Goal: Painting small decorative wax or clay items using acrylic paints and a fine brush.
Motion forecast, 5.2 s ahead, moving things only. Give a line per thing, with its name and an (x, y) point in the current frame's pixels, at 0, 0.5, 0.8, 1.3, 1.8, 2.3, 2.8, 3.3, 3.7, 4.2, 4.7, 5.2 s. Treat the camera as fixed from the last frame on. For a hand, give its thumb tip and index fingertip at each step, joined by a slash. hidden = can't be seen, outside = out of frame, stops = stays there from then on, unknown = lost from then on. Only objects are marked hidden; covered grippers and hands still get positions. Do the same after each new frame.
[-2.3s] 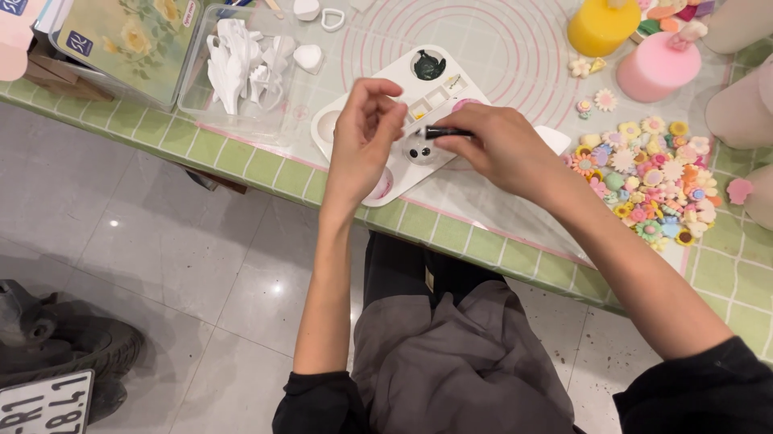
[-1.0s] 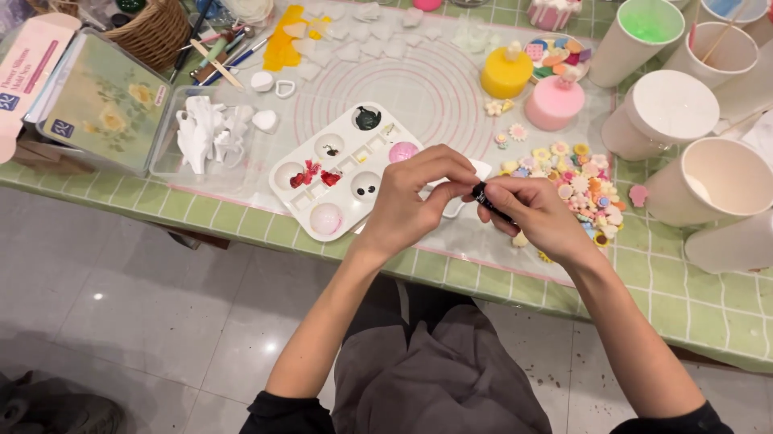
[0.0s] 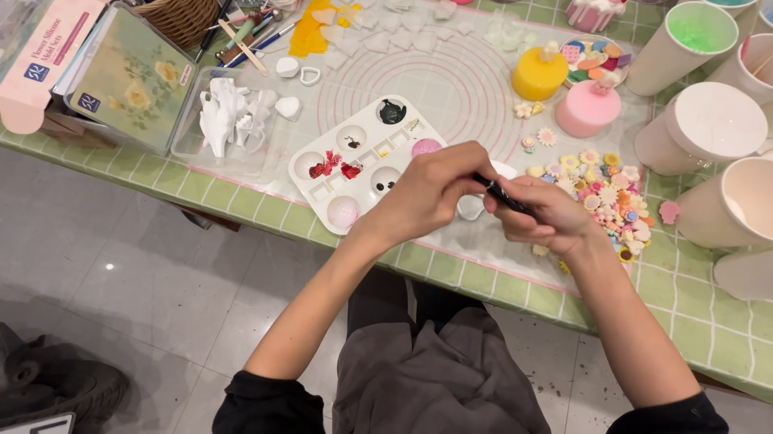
small black paint tube: (505, 197) (507, 206) (507, 207) (469, 106) (186, 54) (325, 64) (664, 269) outside hidden hidden hidden hidden
left hand: (477, 186)/(482, 175) (486, 196)/(488, 187) (490, 199)/(485, 188) (446, 111)/(442, 101) (195, 58)/(181, 57) (297, 58)/(292, 43) (587, 206)/(613, 184) (694, 260)/(698, 249) (699, 272)/(698, 263) (682, 214)/(690, 208) (431, 91)/(433, 87) (249, 45)/(254, 43)
right hand: (506, 177)/(491, 209) (507, 187)/(503, 219) (509, 188)/(505, 220) (562, 146)/(482, 182) (494, 206)/(482, 221) (507, 184)/(474, 176) (671, 296)/(662, 278) outside outside outside (484, 167)/(477, 154) (462, 173)/(455, 163)

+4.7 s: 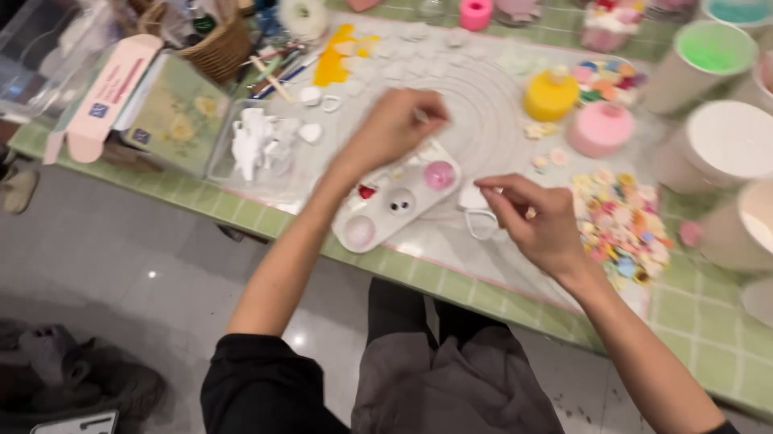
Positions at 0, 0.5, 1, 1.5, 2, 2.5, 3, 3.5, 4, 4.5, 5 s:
large white wax flower: (303, 16) (303, 16) (303, 16) (303, 16) (303, 16) (303, 16) (303, 16) (303, 16) (298, 31) (317, 24) outside
left hand: (436, 123)/(439, 119) (271, 83)/(275, 81) (265, 61)/(258, 52) (268, 78)/(266, 74) (271, 71)/(262, 68) (289, 78)/(287, 75) (284, 70)/(289, 61) (280, 68)/(281, 63) (300, 32)/(270, 13) (322, 23)/(309, 10) outside
right hand: (491, 197)/(483, 185) (470, 202)/(464, 192) (476, 208)/(471, 197) (478, 207)/(472, 195) (479, 209)/(473, 196) (480, 211)/(473, 199) (475, 213)/(469, 203) (474, 215)/(469, 204) (483, 223)/(476, 212) stops

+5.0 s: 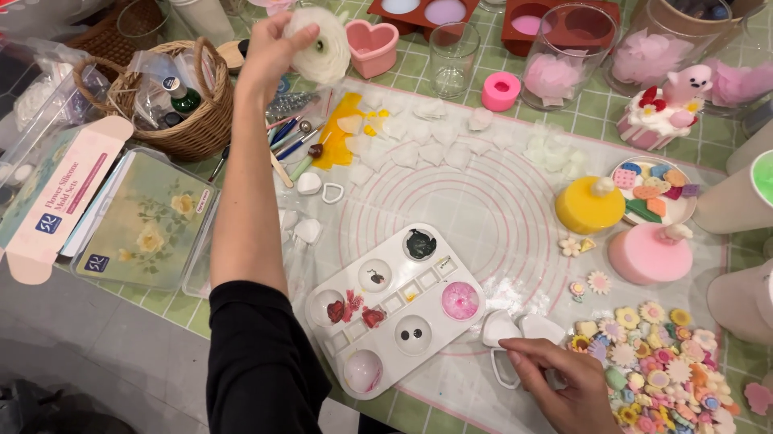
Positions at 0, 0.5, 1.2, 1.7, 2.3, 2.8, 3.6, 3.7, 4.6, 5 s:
large white wax flower: (319, 45) (352, 11) (371, 19) (370, 42) (370, 42) (370, 42) (370, 42) (370, 42) hidden hidden
pink fine paintbrush: (280, 122) (280, 122) (280, 122) (280, 122) (280, 122) (280, 122) (273, 128) (271, 130) (499, 271) (560, 214)
left hand: (319, 30)/(319, 25) outside outside (345, 14)/(337, 9) (272, 89)/(274, 88) (249, 105)/(249, 94) (256, 139)/(249, 134) (258, 136)/(247, 130) (529, 260)/(534, 267) (594, 241)/(588, 243)
right hand: (516, 361)/(507, 343) (510, 359)/(505, 345) (506, 354)/(501, 339) (511, 355)/(505, 339) (508, 353)/(500, 337) (515, 353)/(508, 336) (510, 348)/(503, 330) (512, 348)/(504, 330) (579, 302)/(582, 278) (603, 273)/(613, 275)

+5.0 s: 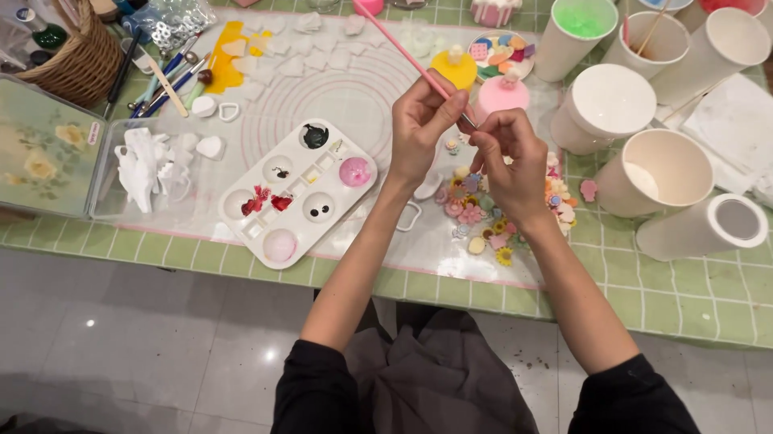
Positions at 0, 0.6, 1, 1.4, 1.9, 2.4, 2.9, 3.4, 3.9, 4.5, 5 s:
pink fine paintbrush: (417, 66) (421, 133) (437, 164) (419, 98) (414, 101) (451, 138) (426, 107) (436, 102) (441, 95) (440, 93) (430, 92)
left hand: (458, 95)/(456, 101) (492, 134)/(492, 134) (497, 147)/(495, 146) (460, 107)/(463, 111) (481, 117)/(481, 119) (496, 140)/(504, 142) (492, 126)/(494, 128) (492, 132)/(501, 137) (490, 130)/(498, 133) (495, 127)/(494, 128) (479, 112)/(479, 115)
right hand: (476, 131)/(485, 132) (511, 135)/(516, 137) (511, 139)/(511, 143) (510, 137)/(500, 133) (514, 138)/(503, 136) (523, 145)/(509, 150) (529, 145)/(517, 151) (528, 147)/(517, 156) (527, 148)/(512, 153) (526, 153)/(521, 156) (525, 143)/(509, 142)

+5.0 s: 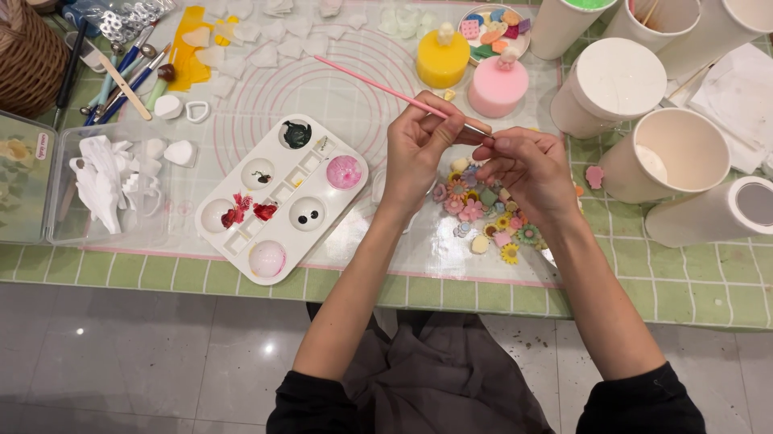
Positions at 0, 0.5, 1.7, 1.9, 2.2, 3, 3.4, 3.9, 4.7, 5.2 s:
pink fine paintbrush: (403, 96) (406, 97) (405, 107) (405, 112) (407, 115) (400, 108) (408, 113) (415, 135) (414, 122) (399, 107)
left hand: (457, 114)/(456, 116) (461, 114)/(458, 118) (468, 117)/(464, 122) (468, 119)/(466, 121) (472, 120)/(470, 124) (461, 108)/(455, 125) (470, 114)/(462, 127) (479, 124)/(481, 129) (468, 113)/(464, 128) (463, 114)/(455, 133)
right hand: (507, 141)/(490, 140) (504, 142)/(491, 139) (506, 137)/(497, 136) (507, 134)/(496, 132) (509, 134)/(502, 135) (500, 138)/(491, 135) (507, 136)/(500, 138) (514, 130)/(501, 128) (515, 131)/(506, 135) (501, 135)/(484, 140)

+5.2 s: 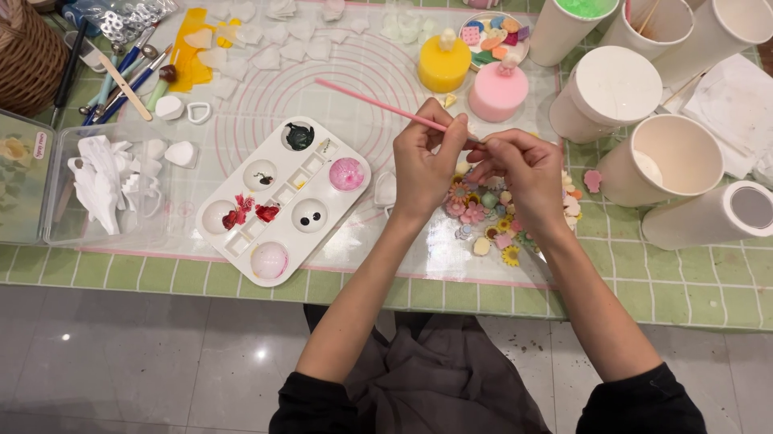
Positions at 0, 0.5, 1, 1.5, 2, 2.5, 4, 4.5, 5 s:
pink fine paintbrush: (400, 112) (417, 93) (408, 100) (407, 94) (334, 82) (336, 81) (156, 152) (269, 223) (229, 236)
small cream wax figurine: (447, 39) (447, 39) (447, 39) (447, 39) (447, 39) (447, 39) (422, 157) (431, 195) (432, 212)
left hand: (463, 120)/(455, 138) (470, 129)/(460, 135) (462, 125)/(461, 126) (458, 123)/(454, 117) (380, 87)/(378, 87) (387, 90)/(385, 89) (234, 140)/(230, 135) (312, 195)/(307, 197) (284, 202)/(282, 199)
right hand: (499, 141)/(483, 145) (487, 151)/(479, 155) (495, 142)/(486, 149) (504, 135)/(495, 145) (521, 162)/(527, 146) (501, 158)/(511, 154) (436, 153)/(403, 151) (449, 212)/(421, 180) (447, 232)/(421, 200)

